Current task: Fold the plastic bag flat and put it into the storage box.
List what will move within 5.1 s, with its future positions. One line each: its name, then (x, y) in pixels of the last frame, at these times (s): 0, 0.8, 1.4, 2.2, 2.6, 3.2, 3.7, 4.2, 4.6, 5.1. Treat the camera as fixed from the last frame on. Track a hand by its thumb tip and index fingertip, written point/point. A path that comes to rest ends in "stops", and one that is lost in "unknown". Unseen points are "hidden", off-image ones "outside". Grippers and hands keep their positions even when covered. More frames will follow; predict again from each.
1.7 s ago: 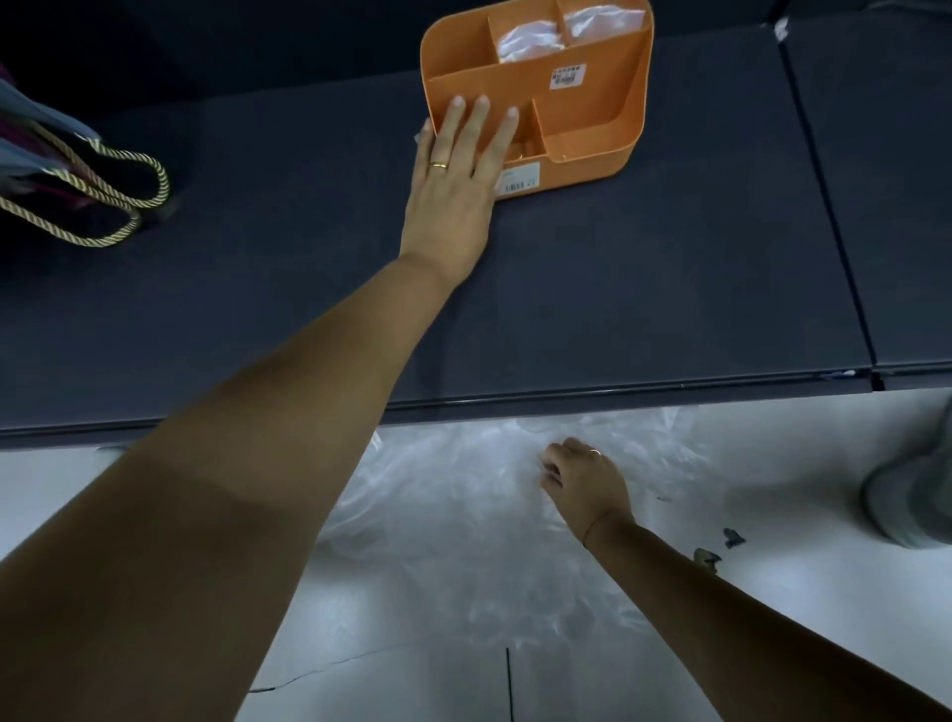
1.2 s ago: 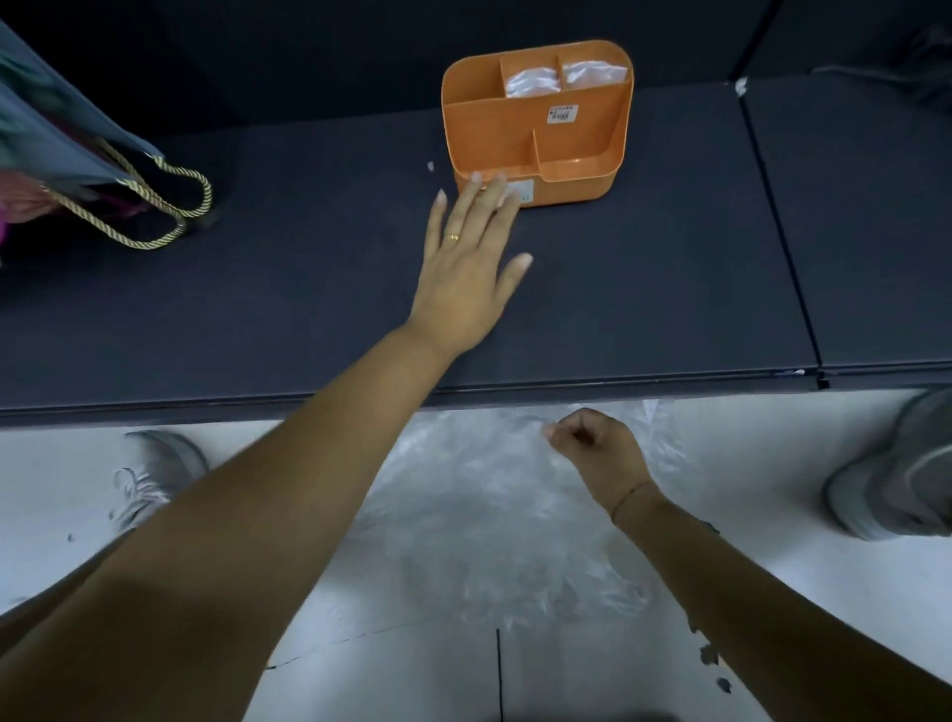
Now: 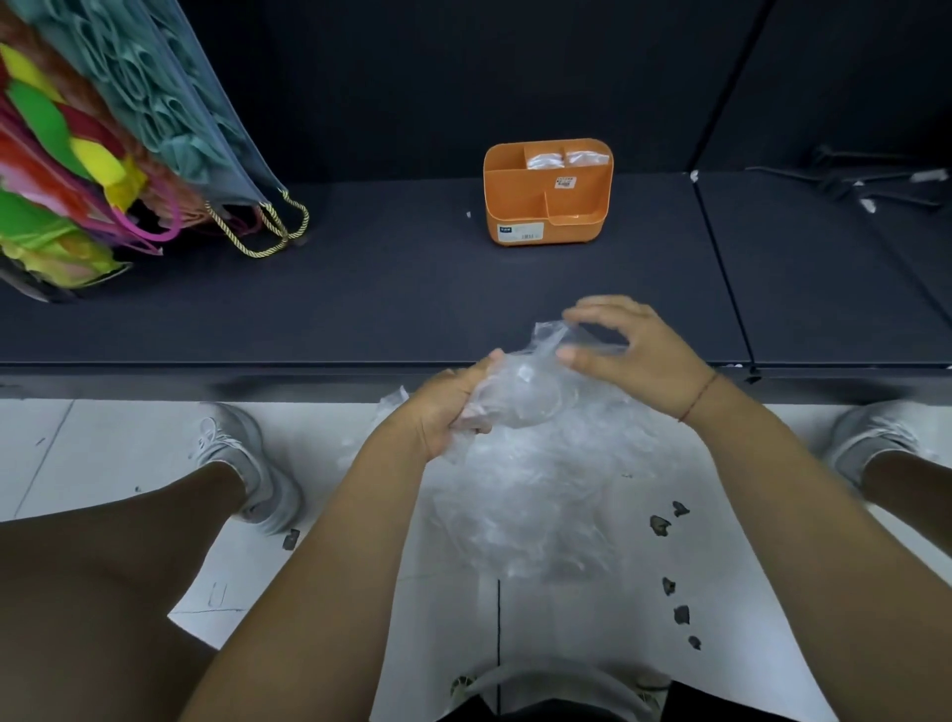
clear plastic bag with handles: (524, 390) (548, 355) (520, 376) (561, 378) (557, 384) (551, 405) (542, 409) (540, 429) (504, 387) (494, 359)
left hand: (512, 342)/(500, 380) (500, 328)/(530, 348) (482, 302)/(497, 342) (507, 277)/(529, 297) (521, 326)/(520, 328) (481, 323)/(484, 329) (464, 353)/(455, 354) (510, 329)/(510, 347) (442, 309)/(452, 315) (393, 315)/(401, 317)
right hand: (557, 345)/(558, 325) (614, 318)/(595, 329) (547, 356)/(559, 366) (602, 306)/(609, 346) (636, 343)/(633, 357) (605, 325)/(627, 339) (628, 314)/(633, 322) (577, 370)/(574, 361) (594, 308)/(546, 345) (634, 305)/(634, 310)

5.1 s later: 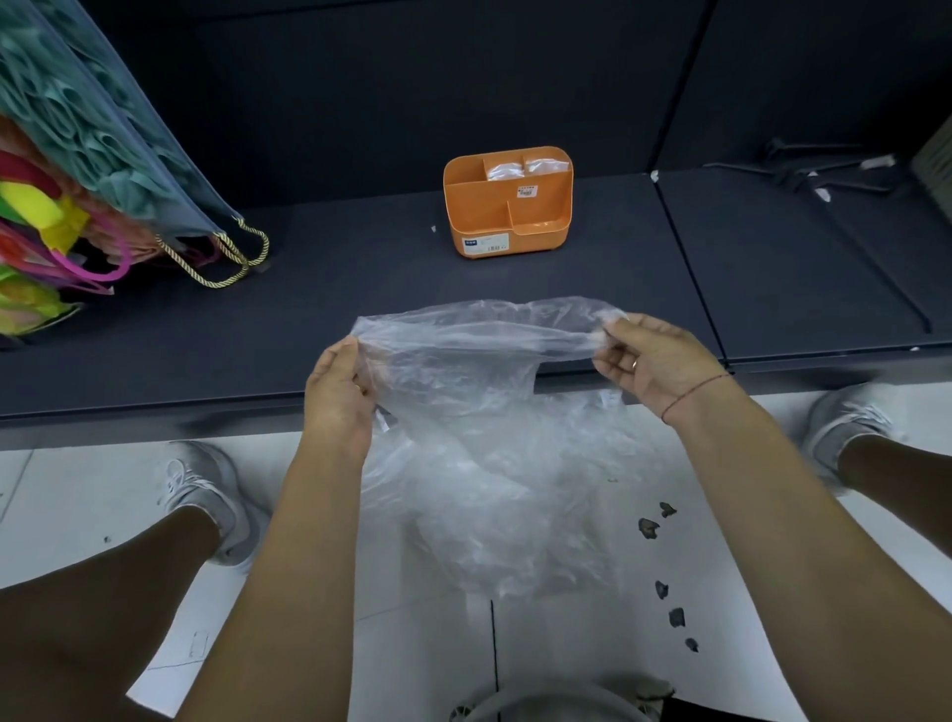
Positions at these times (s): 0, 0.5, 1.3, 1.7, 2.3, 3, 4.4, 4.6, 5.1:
clear plastic bag with handles: (464, 380) (467, 389) (462, 390) (460, 394) (469, 378) (495, 350) (486, 330) (484, 331) (481, 343)
left hand: (358, 341)/(366, 344) (364, 359)/(378, 371) (372, 358)/(374, 367) (370, 356)/(374, 365) (369, 331)/(379, 341) (428, 293)/(424, 311) (441, 375)/(439, 383) (429, 385)/(428, 383) (418, 389)/(430, 410)
right hand: (600, 315)/(600, 320) (627, 282)/(604, 289) (615, 310)/(617, 289) (609, 301)/(606, 285) (650, 286)/(639, 298) (614, 224)/(625, 256) (554, 359)/(559, 376) (576, 326)/(591, 354) (623, 363)/(623, 379)

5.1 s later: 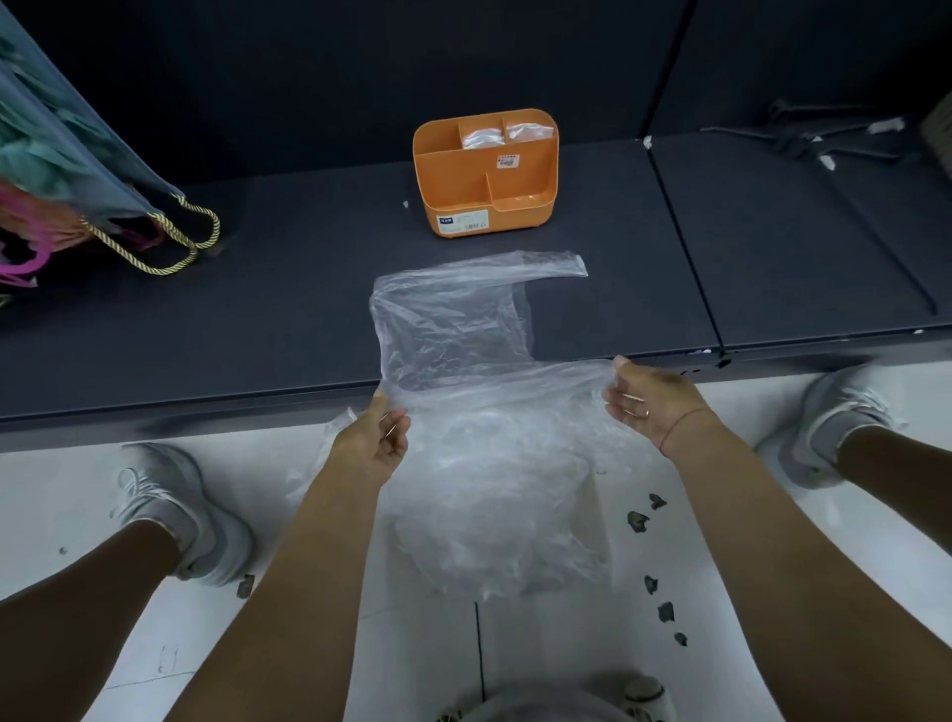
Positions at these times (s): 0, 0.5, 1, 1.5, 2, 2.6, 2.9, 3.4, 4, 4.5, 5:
clear plastic bag with handles: (458, 335) (440, 328) (394, 327) (393, 327) (393, 332) (445, 327) (462, 322) (465, 314) (476, 314) (472, 321) (480, 317)
left hand: (389, 387)/(404, 408) (388, 344)/(375, 347) (501, 310)/(496, 318) (505, 318)/(494, 317) (459, 329)/(465, 324) (421, 351)/(383, 328) (447, 373)/(402, 334) (445, 358)/(402, 314) (444, 327)/(415, 292) (437, 313)/(408, 276) (461, 296)/(429, 256)
right hand: (613, 355)/(612, 373) (579, 348)/(583, 354) (533, 308)/(524, 314) (525, 317)/(541, 319) (536, 284)/(529, 302) (563, 326)/(567, 322) (607, 317)/(602, 328) (660, 329)/(644, 333) (575, 297)/(583, 283) (564, 262)/(564, 260) (557, 228)/(572, 250)

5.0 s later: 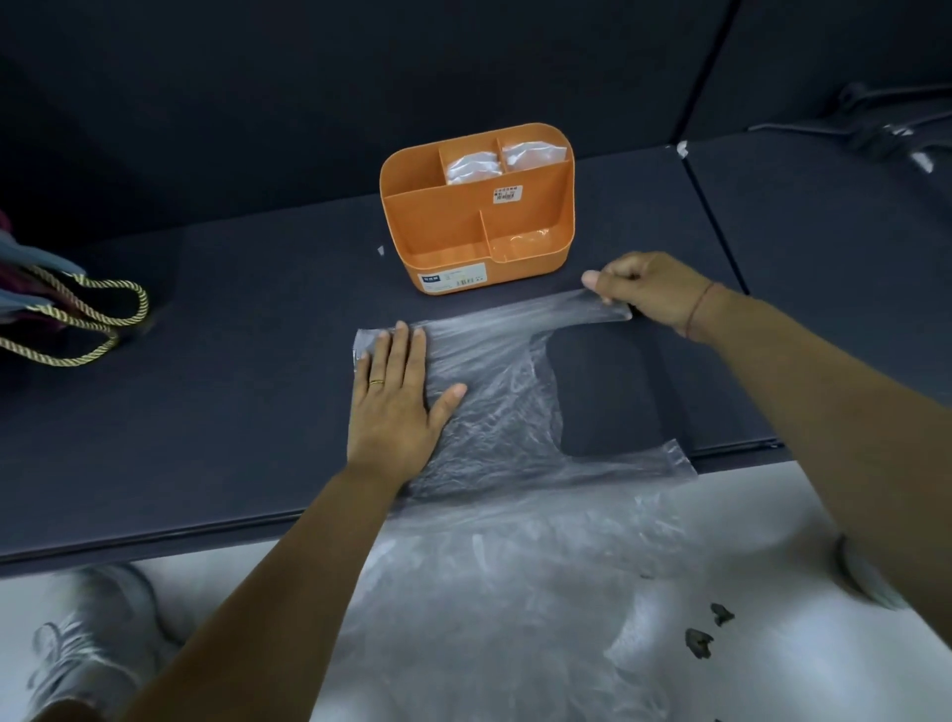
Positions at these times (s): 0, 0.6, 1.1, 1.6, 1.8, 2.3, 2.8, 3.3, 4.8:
clear plastic bag with handles: (483, 405) (483, 409) (485, 424) (476, 425) (477, 409) (470, 409) (469, 425) (465, 430) (476, 437)
left hand: (457, 382)/(412, 323) (487, 327)/(459, 282) (562, 310)/(557, 319) (530, 312)/(532, 312) (485, 320)/(451, 278) (425, 366)/(378, 332) (426, 373)/(373, 341) (419, 384)/(369, 342) (496, 271)/(505, 269)
right hand: (580, 280)/(601, 309) (597, 268)/(619, 300) (591, 316)/(600, 340) (585, 303)/(580, 297) (639, 284)/(628, 269) (588, 286)/(611, 265) (548, 310)/(558, 307) (594, 285)/(612, 322) (571, 325)/(560, 333)

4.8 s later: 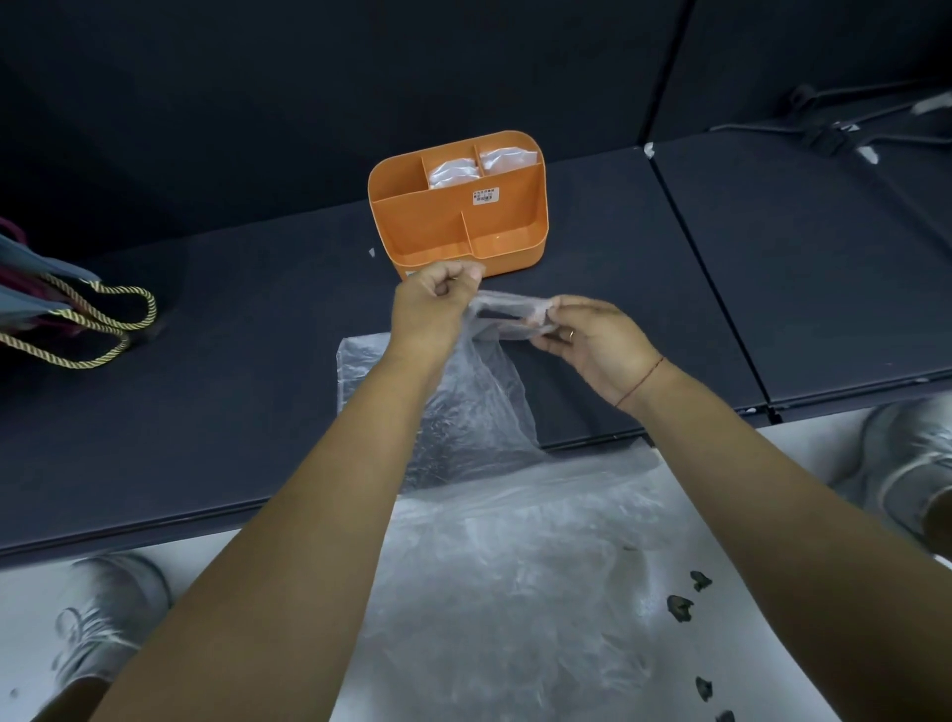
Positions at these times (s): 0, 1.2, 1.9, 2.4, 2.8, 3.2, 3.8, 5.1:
clear plastic bag with handles: (461, 417) (460, 410) (474, 392) (460, 394) (475, 395) (458, 394) (458, 383) (462, 398)
left hand: (474, 266)/(483, 264) (426, 363)/(366, 341) (408, 354)/(361, 325) (403, 402)/(382, 354) (401, 387)/(371, 345) (397, 368)/(369, 328) (414, 480)/(378, 443) (457, 477)/(457, 446)
right hand: (545, 312)/(533, 318) (605, 317)/(602, 299) (619, 266)/(611, 257) (437, 414)/(452, 355) (592, 366)/(624, 318) (473, 354)/(486, 302) (421, 454)/(425, 394) (614, 431)/(621, 439)

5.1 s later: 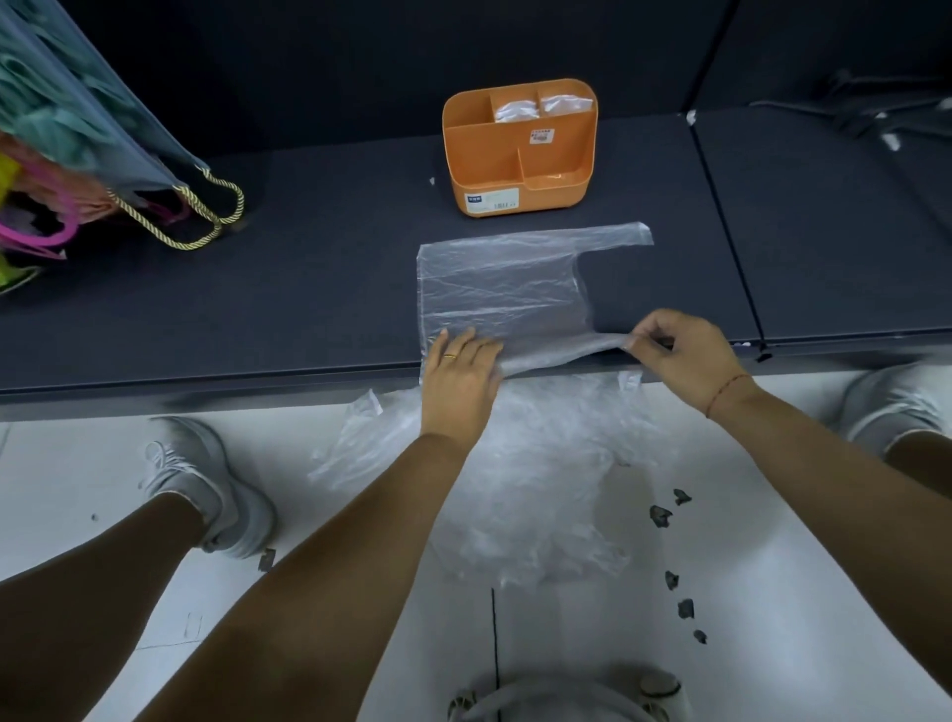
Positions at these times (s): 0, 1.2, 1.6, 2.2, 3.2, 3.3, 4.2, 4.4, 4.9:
clear plastic bag with handles: (503, 301) (503, 302) (513, 283) (505, 276) (513, 279) (511, 278) (509, 285) (517, 285) (525, 291)
left hand: (489, 371)/(492, 344) (422, 342)/(420, 327) (420, 261)/(425, 258) (441, 278)/(462, 232) (468, 291)/(431, 251) (469, 290)/(432, 251) (491, 335)/(482, 296) (470, 314)/(478, 310) (467, 324)/(466, 312)
right hand: (628, 338)/(632, 346) (657, 286)/(649, 299) (650, 245)/(645, 262) (556, 250)/(537, 235) (587, 260)/(616, 221) (583, 263)/(607, 226) (567, 308)/(566, 311) (580, 311)/(581, 308) (565, 296)/(556, 293)

